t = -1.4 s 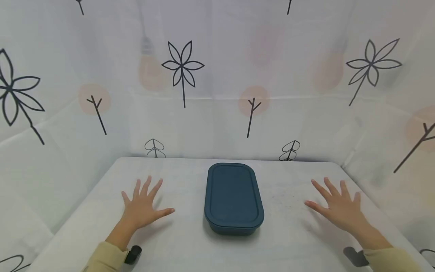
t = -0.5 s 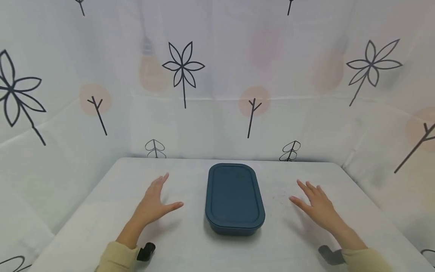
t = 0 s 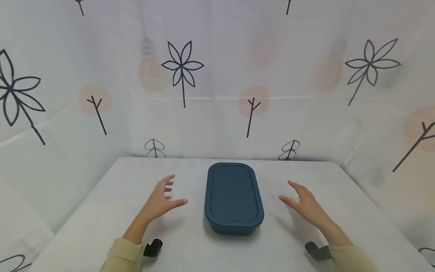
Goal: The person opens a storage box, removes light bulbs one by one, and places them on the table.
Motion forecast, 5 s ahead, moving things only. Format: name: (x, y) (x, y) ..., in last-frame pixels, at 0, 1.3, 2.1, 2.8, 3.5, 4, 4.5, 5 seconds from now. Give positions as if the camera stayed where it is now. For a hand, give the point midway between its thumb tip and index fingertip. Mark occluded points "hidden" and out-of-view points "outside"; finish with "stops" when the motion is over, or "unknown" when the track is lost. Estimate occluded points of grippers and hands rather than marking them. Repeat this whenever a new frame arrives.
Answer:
dark blue box lid: (233, 193) (233, 193) (233, 194) (233, 192) (229, 182) (214, 175) (198, 173) (183, 174)
left hand: (186, 188) (209, 195) (214, 197) (214, 196) (207, 185) (192, 178) (176, 176) (160, 180)
right hand: (291, 191) (265, 194) (264, 195) (264, 192) (262, 185) (249, 178) (234, 176) (219, 179)

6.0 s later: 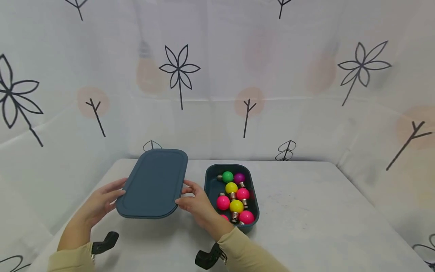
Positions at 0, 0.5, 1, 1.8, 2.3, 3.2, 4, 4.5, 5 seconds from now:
dark blue box lid: (154, 184) (152, 194) (153, 199) (155, 207) stops
left hand: (133, 185) (132, 193) (134, 200) (133, 213) (136, 200) (181, 188) (211, 200) stops
right hand: (185, 191) (181, 201) (181, 207) (182, 215) (178, 202) (202, 175) (218, 176) (223, 189) (229, 201)

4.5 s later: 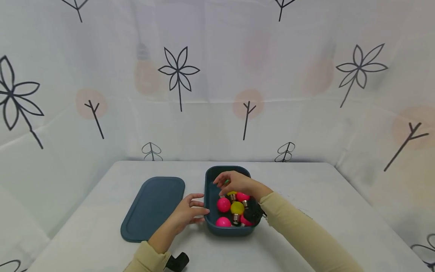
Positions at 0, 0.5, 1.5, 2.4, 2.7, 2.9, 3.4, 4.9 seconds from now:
pink light bulb: (224, 204) (224, 204) (216, 203) (224, 188) (232, 183) (239, 179) (251, 173) (264, 185)
right hand: (223, 190) (229, 203) (223, 203) (232, 188) (239, 184) (245, 180) (258, 174) (271, 186)

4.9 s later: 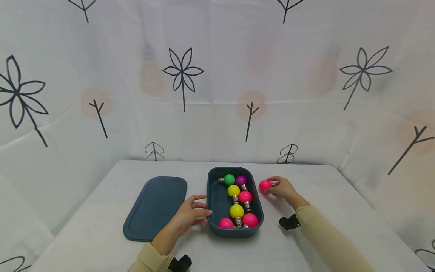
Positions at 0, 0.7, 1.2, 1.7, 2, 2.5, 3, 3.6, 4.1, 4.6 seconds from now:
green light bulb: (228, 180) (228, 180) (228, 180) (228, 180) (228, 180) (228, 180) (228, 180) (225, 181) (221, 183) (216, 186)
right hand: (273, 187) (278, 184) (276, 181) (265, 175) (259, 173) (246, 172) (238, 175) (233, 179) (229, 183) (223, 188)

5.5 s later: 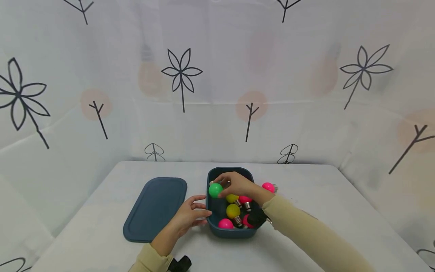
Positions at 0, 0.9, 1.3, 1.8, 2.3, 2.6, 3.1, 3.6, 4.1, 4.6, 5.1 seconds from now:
green light bulb: (215, 190) (241, 191) (255, 186) (269, 183) (281, 187) (283, 190) (283, 195) (281, 195) stops
right hand: (222, 191) (248, 192) (262, 187) (277, 184) (289, 188) (292, 191) (292, 196) (291, 195) (295, 192) (291, 186) (281, 180)

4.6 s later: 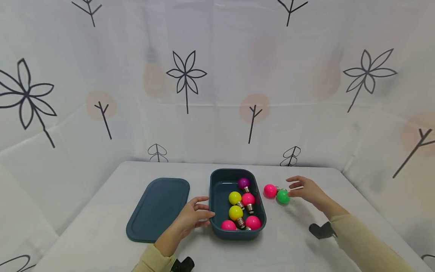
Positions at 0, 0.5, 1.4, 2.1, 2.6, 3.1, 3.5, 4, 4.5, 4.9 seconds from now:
yellow light bulb: (235, 199) (235, 199) (235, 199) (235, 199) (235, 199) (230, 202) (227, 199) (227, 190) (233, 191) (243, 189)
right hand: (294, 188) (283, 183) (259, 177) (243, 184) (239, 193) (235, 202) (232, 199) (232, 190) (238, 190) (250, 188)

